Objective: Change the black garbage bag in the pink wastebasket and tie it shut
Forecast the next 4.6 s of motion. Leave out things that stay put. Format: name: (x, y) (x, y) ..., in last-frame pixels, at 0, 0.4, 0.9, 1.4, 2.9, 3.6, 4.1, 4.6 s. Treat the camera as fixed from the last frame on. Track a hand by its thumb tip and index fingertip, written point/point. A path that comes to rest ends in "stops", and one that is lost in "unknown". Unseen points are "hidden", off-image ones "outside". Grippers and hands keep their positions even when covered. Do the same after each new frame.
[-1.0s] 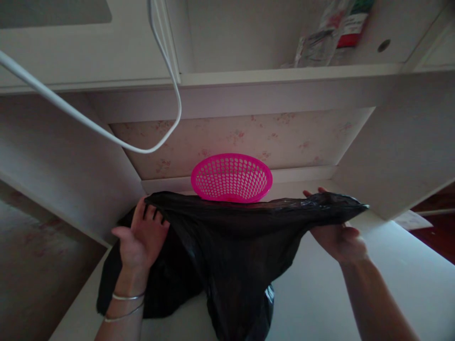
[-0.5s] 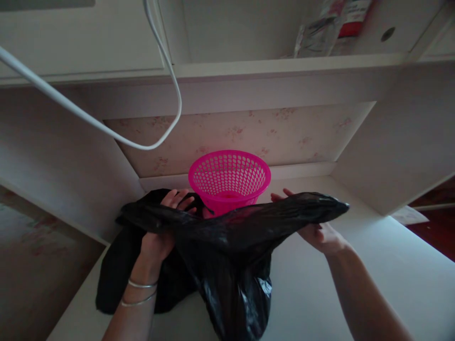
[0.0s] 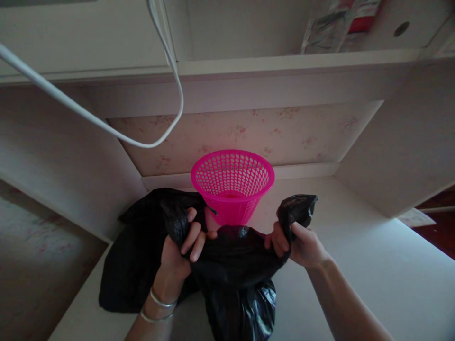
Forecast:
filled black garbage bag: (238, 279) (243, 283) (243, 290) (242, 292) (245, 297) (239, 290) (245, 294) (249, 298)
left hand: (195, 224)/(192, 223) (226, 230)/(226, 238) (240, 232)/(236, 232) (250, 260)/(241, 258) (241, 262)/(250, 246) (241, 247)/(241, 236) (239, 282)/(258, 274) (234, 276)/(255, 271)
right hand: (291, 219)/(283, 244) (278, 235)/(259, 254) (253, 250)/(251, 248) (242, 249)/(228, 244) (274, 251)/(261, 254) (250, 264)/(245, 247) (253, 256)/(244, 248) (249, 253)/(242, 247)

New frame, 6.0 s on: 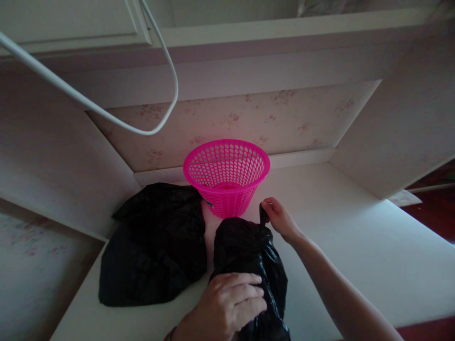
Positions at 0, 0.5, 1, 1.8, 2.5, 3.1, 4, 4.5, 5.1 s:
filled black garbage bag: (250, 265) (243, 281) (246, 282) (243, 293) (336, 231) (326, 202) (329, 206) stops
empty black garbage bag: (154, 245) (154, 245) (154, 245) (154, 245) (154, 245) (154, 245) (164, 245) (161, 258) (124, 266)
left hand: (259, 316)/(272, 307) (226, 254)/(227, 253) (239, 221)/(244, 221) (238, 225)/(243, 223) (231, 258)/(230, 263) (230, 265)/(229, 269) (131, 261)/(124, 254) (169, 260)/(186, 270) (153, 257)/(157, 250)
right hand: (260, 201)/(262, 209) (269, 199)/(269, 202) (259, 234)/(250, 235) (229, 254)/(236, 258) (330, 214)/(324, 218) (320, 182)/(322, 182) (244, 232)/(241, 228) (204, 272)/(181, 267) (250, 195)/(246, 184)

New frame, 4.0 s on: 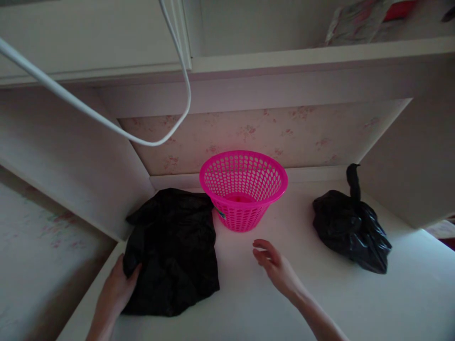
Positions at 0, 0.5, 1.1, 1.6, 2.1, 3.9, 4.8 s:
empty black garbage bag: (173, 252) (172, 267) (139, 273) (110, 240) (241, 185) (245, 184) (258, 220)
pink plastic wastebasket: (242, 189) (242, 189) (241, 193) (269, 211) (251, 241) stops
left hand: (140, 264)/(134, 256) (178, 269)/(194, 282) (165, 265)/(168, 257) (175, 204)/(176, 197) (268, 174)/(263, 159) unknown
right hand: (255, 249)/(252, 244) (212, 287)/(190, 279) (266, 211)/(261, 198) (285, 257)/(274, 247) (281, 139)/(260, 152) (307, 159)/(287, 173) (294, 181)/(296, 180)

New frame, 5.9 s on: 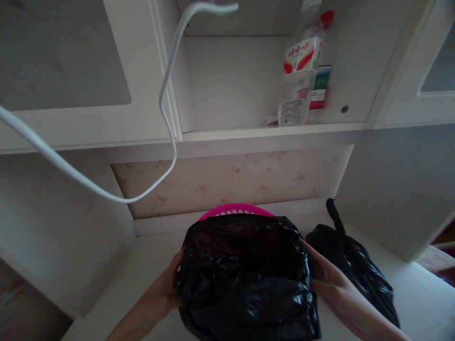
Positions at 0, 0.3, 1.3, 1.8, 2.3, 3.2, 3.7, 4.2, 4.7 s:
empty black garbage bag: (247, 277) (246, 276) (256, 279) (255, 263) (250, 279) (250, 300) (244, 280) (244, 314) (240, 312)
left hand: (198, 297)/(195, 243) (201, 279)/(197, 245) (210, 235)/(211, 239) (231, 333)/(243, 307) (224, 306)/(205, 319) (211, 299)/(195, 324) outside (188, 275)/(196, 277) outside

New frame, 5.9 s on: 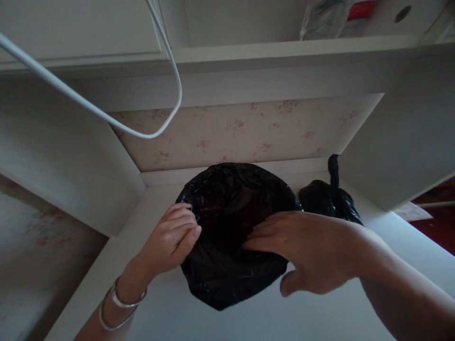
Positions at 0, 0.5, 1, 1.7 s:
empty black garbage bag: (233, 232) (227, 210) (224, 212) (227, 210)
left hand: (196, 226)/(197, 239) (229, 249)/(225, 257) (192, 218)/(184, 237) (190, 214)/(190, 228)
right hand: (280, 294)/(251, 256) (235, 283)/(239, 267) (257, 239)/(263, 231) (252, 243)/(248, 223)

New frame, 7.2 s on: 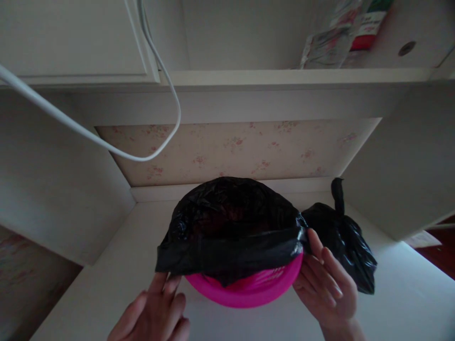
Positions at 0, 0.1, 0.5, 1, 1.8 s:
empty black garbage bag: (235, 229) (235, 232) (239, 229) (232, 223) (234, 212)
right hand: (317, 250)/(310, 237) (315, 246)/(313, 251) (292, 226)/(294, 240) (282, 217)/(282, 217) (295, 182)/(291, 180)

